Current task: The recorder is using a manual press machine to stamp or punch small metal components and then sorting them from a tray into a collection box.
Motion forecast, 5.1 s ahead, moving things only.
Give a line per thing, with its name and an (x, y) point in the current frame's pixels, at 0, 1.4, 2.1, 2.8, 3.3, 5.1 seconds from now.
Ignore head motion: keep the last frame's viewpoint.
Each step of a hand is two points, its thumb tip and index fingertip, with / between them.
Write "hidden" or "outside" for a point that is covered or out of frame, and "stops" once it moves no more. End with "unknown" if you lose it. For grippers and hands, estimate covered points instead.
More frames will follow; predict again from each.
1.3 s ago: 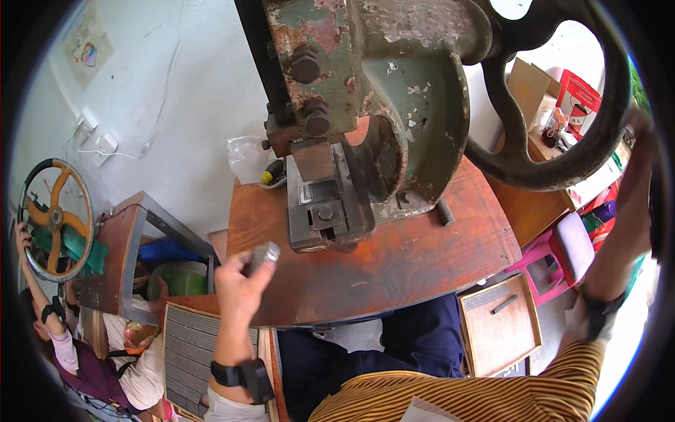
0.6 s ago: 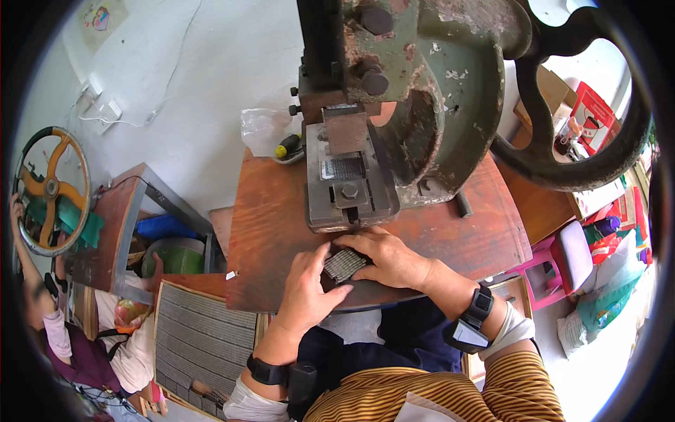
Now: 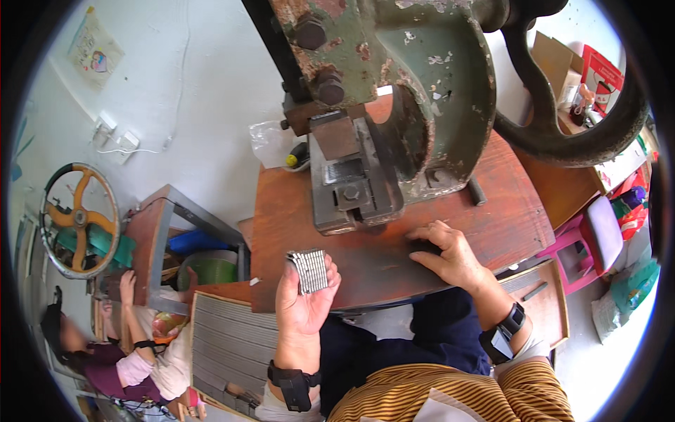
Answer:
stack of ridged metal strips: (309, 270) (367, 276) (367, 275) (338, 262) (342, 268) (365, 274)
left hand: (288, 264)/(319, 255) (381, 290)/(360, 260) (381, 289)/(360, 259) (341, 272)/(342, 261) (336, 276)/(342, 264) (377, 287)/(358, 260)
right hand: (415, 257)/(413, 237) (384, 273)/(382, 267) (387, 279)/(382, 271) (422, 235)/(421, 222) (406, 254)/(406, 242) (387, 277)/(386, 268)

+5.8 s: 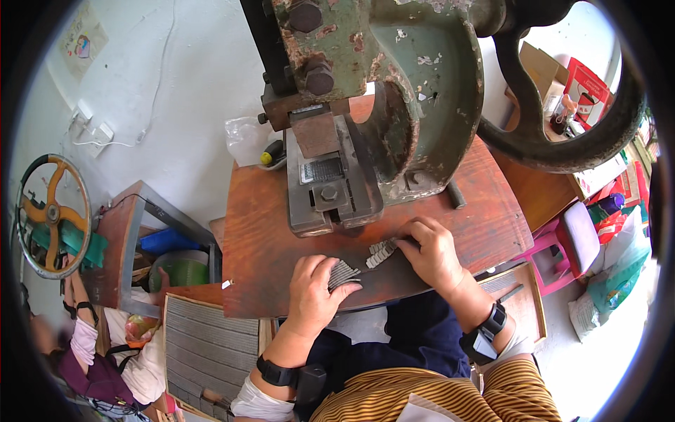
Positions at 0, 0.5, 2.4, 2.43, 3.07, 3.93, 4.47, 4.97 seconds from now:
stack of ridged metal strips: (343, 274) (340, 275) (516, 307) (514, 306) (510, 280) hidden hidden hidden
left hand: (357, 287)/(336, 262) (344, 290)/(332, 261) (459, 289)/(452, 221) (458, 290)/(458, 222) (433, 294)/(454, 239) (380, 310)/(363, 286) (247, 416)/(226, 411) (251, 404)/(232, 420)
right hand: (399, 247)/(400, 235) (364, 283)/(361, 268) (514, 307)/(515, 304) (513, 307)/(513, 305) (507, 284)/(513, 278) (489, 301)/(490, 297) (430, 299)/(427, 298) (364, 347)/(358, 344)

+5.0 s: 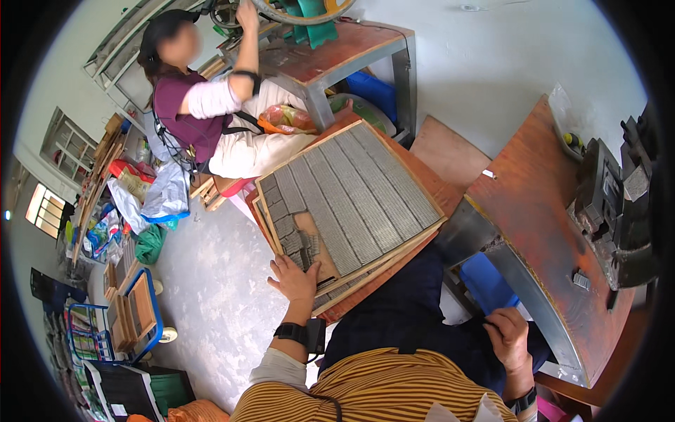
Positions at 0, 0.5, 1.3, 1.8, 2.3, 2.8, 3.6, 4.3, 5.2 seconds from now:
stack of ridged metal strips: (298, 260) (292, 248) (299, 245) (313, 268) (332, 227) (550, 251) (552, 251) (547, 252) (548, 212)
left hand: (318, 265)/(282, 257) (290, 274)/(310, 260) (293, 269)/(304, 266) (316, 281)/(313, 254) (343, 243)/(337, 223) (542, 265)/(547, 239) (545, 269)/(556, 236) (539, 267)/(551, 232) (546, 223)/(547, 195)
right hand: (487, 327)/(492, 320) (490, 333)/(494, 326) (454, 344)/(459, 336) (452, 343)/(456, 334) (475, 342)/(481, 334) (569, 285)/(576, 273) (551, 266)/(564, 236) (547, 266)/(558, 231) (563, 280)/(573, 264)

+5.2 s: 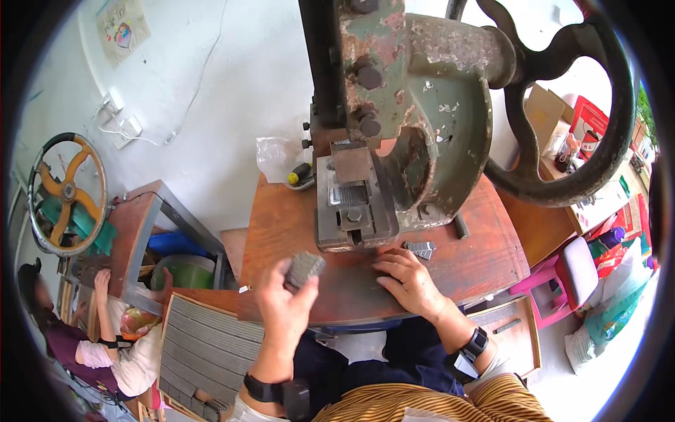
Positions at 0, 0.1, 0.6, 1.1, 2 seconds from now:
stack of ridged metal strips: (305, 269) (309, 220) (344, 192) (348, 197) (359, 195)
left hand: (310, 278)/(292, 260) (320, 230)/(301, 215) (358, 197)/(333, 193) (364, 231)/(329, 186) (372, 248)/(337, 187)
right hand: (380, 283)/(377, 264) (380, 281)/(377, 264) (376, 288)/(373, 271) (385, 252)/(387, 237) (374, 210)/(377, 186)

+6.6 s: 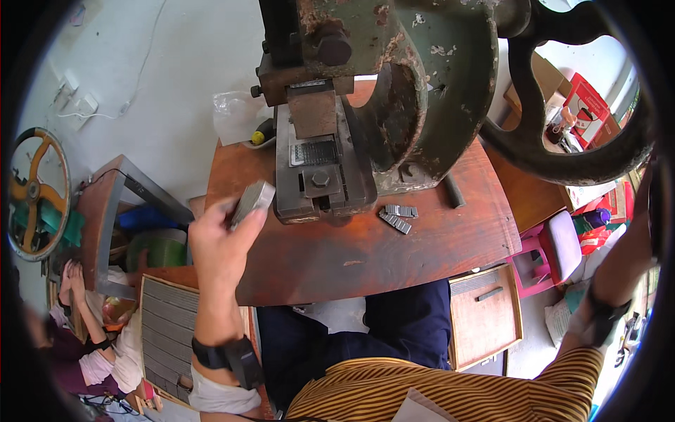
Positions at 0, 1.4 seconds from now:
stack of ridged metal strips: (253, 202) (508, 286)
dark iron press handwheel: (564, 53) (478, 68)
left hand: (257, 210)/(245, 200) (438, 282)/(435, 229)

